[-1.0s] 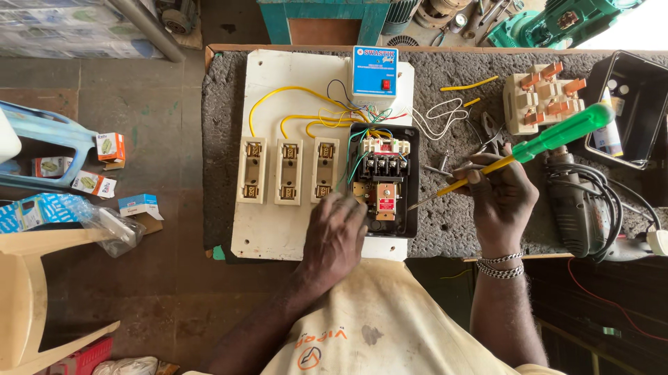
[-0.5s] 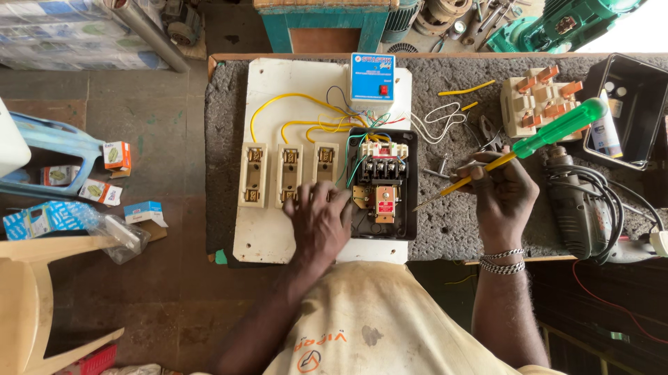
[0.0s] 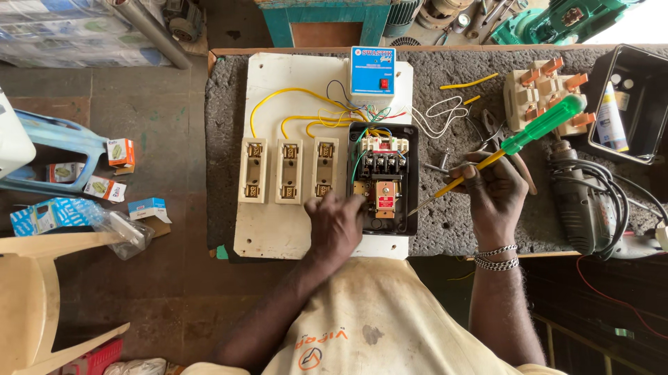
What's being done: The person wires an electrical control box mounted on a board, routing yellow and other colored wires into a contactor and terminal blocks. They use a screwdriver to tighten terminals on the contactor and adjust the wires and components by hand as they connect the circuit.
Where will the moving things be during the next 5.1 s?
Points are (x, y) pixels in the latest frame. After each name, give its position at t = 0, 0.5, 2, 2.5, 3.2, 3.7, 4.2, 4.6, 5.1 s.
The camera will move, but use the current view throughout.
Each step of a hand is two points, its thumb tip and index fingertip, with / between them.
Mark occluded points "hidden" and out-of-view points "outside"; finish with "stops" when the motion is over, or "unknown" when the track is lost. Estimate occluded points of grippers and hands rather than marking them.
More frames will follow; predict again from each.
green-handled screwdriver with yellow shaft: (498, 155) (491, 153) (473, 142) (481, 141) stops
thin white wire: (439, 117) (439, 117) (439, 117) (446, 91) (462, 101) (491, 76) (410, 64) (372, 96) (380, 93)
left hand: (364, 210)/(363, 199) (359, 208)/(353, 165) (348, 201)/(346, 167) (390, 219)/(392, 194) (435, 136)/(438, 91) (429, 99)/(432, 79) (423, 135)/(400, 117) (364, 125)/(355, 101) (373, 110)/(371, 105)
right hand: (468, 165)/(468, 156) (463, 163)/(464, 154) (463, 149)/(471, 141) (406, 108)/(409, 94) (465, 98)/(471, 103) (604, 43)/(604, 39) unknown

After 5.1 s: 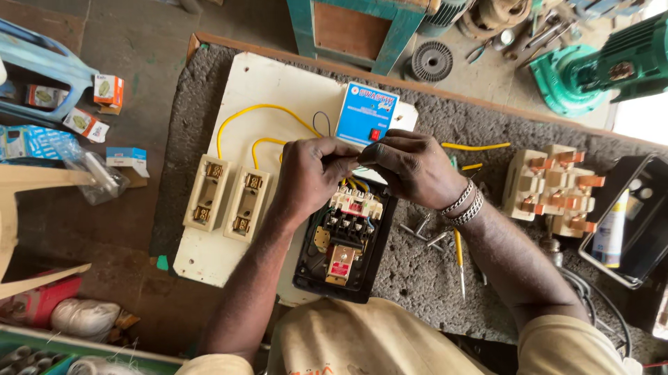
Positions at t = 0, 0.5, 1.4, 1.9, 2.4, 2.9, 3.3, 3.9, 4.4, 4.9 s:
thin white wire: (359, 157) (364, 149) (360, 167) (360, 168) (364, 167) (409, 158) (409, 158) (361, 163) (403, 185) (400, 193)
left hand: (355, 162)/(354, 155) (350, 159)/(353, 143) (339, 168)/(339, 161) (314, 188)/(340, 183) (314, 190)/(340, 180) (320, 190)/(338, 183) (322, 185)/(336, 161) (332, 177)/(338, 158) (328, 178)/(342, 173) (325, 196)/(344, 186)
right hand: (374, 171)/(366, 158) (371, 151)/(370, 144) (365, 169)/(353, 150) (365, 166)/(340, 164) (374, 173)/(366, 155) (366, 177)/(363, 163) (363, 169)/(360, 156) (358, 167)/(340, 156) (367, 169)/(349, 168) (376, 182)/(356, 178)

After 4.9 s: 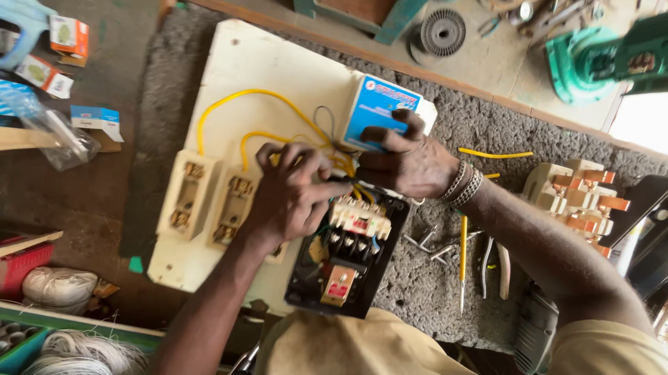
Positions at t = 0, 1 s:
thin white wire: (405, 198) (401, 212)
right hand: (380, 184)/(358, 178) (380, 193)/(367, 190)

